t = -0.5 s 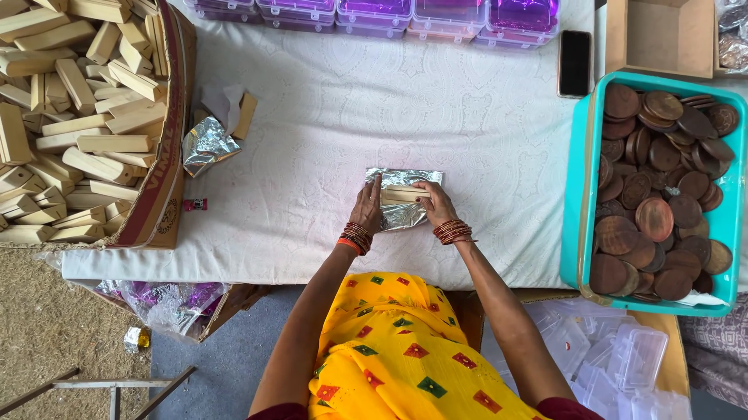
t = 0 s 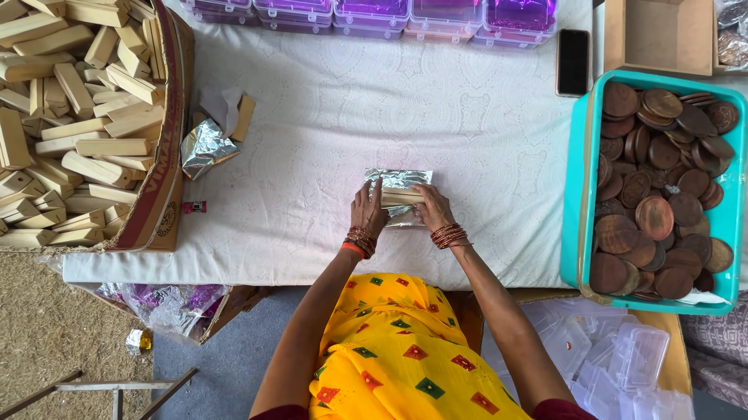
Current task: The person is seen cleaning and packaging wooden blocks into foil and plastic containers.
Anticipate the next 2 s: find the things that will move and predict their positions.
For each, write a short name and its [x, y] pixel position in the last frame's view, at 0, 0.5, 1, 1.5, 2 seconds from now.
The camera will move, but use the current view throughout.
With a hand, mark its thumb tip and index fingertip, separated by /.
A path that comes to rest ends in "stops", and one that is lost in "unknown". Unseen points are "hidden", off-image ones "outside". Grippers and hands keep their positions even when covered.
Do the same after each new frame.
left hand: [388, 214]/[380, 179] [392, 232]/[400, 226] [404, 239]/[399, 233] [384, 209]/[381, 187] [385, 206]/[387, 190]

